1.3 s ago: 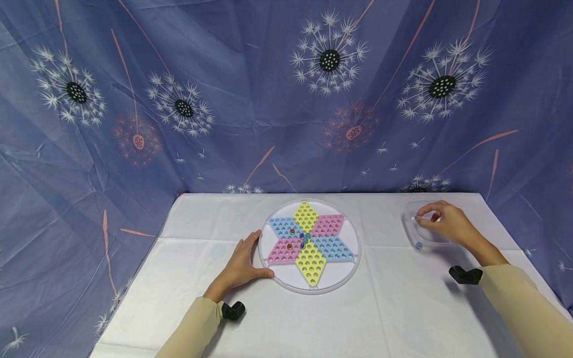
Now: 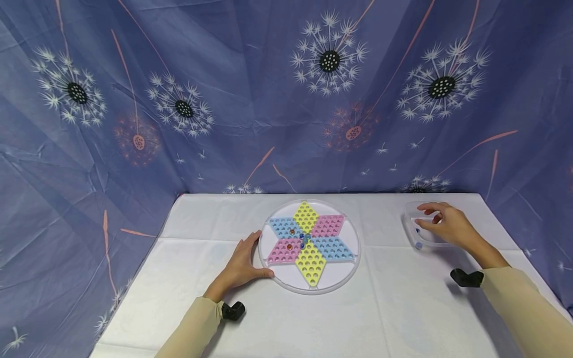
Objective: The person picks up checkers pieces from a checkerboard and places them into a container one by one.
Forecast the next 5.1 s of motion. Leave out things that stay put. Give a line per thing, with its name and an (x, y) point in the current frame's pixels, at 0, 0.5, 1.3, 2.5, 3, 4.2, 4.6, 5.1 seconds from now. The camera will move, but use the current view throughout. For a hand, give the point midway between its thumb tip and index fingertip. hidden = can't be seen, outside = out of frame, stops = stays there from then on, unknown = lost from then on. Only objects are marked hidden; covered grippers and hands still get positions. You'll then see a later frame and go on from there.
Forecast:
right hand: (422, 215) (422, 211) (415, 195) (400, 191) (385, 191) (340, 199) (327, 204) (316, 217)

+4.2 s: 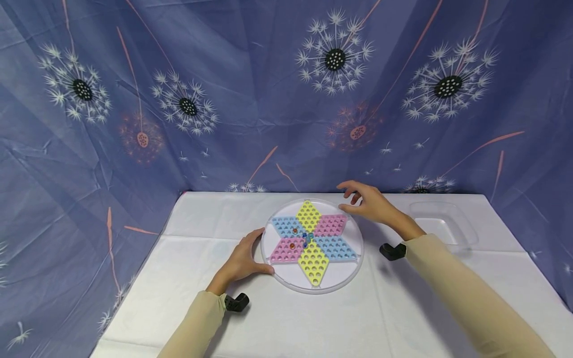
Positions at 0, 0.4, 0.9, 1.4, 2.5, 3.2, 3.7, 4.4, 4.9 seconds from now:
light blue marble: (311, 236) (311, 236) (311, 236) (311, 236) (311, 234) (311, 234) (311, 231) (312, 219) (313, 217)
right hand: (343, 198) (330, 204) (320, 216) (314, 229) (315, 237) (316, 237) (316, 233) (317, 222) (318, 220)

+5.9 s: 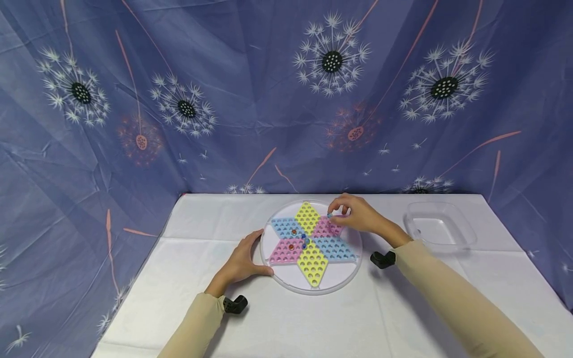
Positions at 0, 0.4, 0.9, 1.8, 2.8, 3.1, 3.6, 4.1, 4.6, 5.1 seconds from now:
light blue marble: (329, 217) (345, 213) (365, 210) (408, 209) (420, 216) (420, 219) (420, 221) hidden hidden hidden
right hand: (335, 218) (351, 216) (372, 212) (415, 212) (426, 217) (425, 221) (424, 223) (424, 218) (422, 215) (413, 207)

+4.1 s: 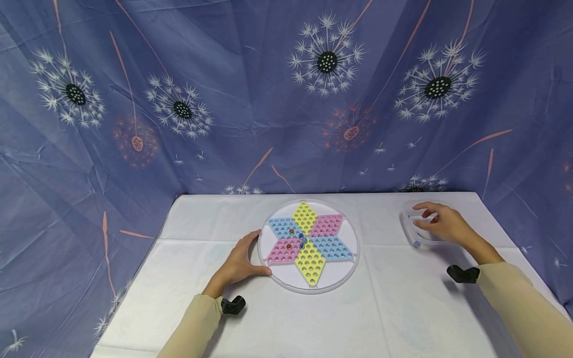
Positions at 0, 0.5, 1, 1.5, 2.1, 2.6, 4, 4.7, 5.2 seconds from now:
right hand: (420, 216) (417, 213) (408, 206) (390, 201) (359, 201) (334, 206) (309, 236) (310, 243) (310, 243)

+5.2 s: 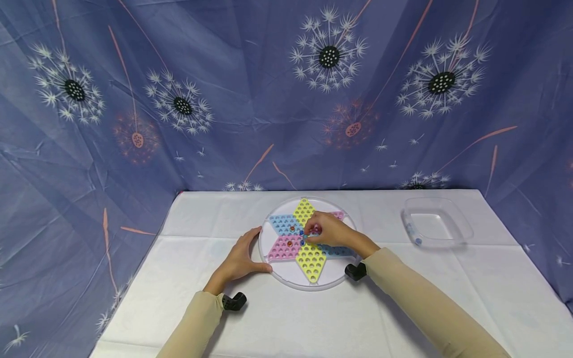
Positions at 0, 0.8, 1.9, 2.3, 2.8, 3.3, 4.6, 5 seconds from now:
light blue marble: (305, 237) (306, 235) (304, 213) (305, 212) (313, 210) (336, 205) (406, 202) (421, 206)
right hand: (311, 240) (312, 239) (310, 215) (311, 215) (319, 212) (342, 209) (414, 205) (428, 208)

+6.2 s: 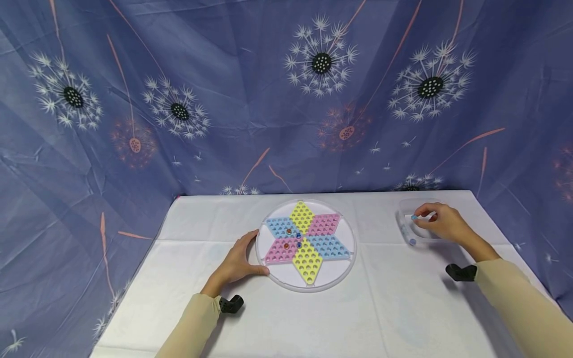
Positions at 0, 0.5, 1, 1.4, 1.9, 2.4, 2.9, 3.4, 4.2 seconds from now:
right hand: (419, 220) (418, 216) (418, 215) (418, 212) (412, 204) (400, 197) (382, 192) (362, 189) (331, 192)

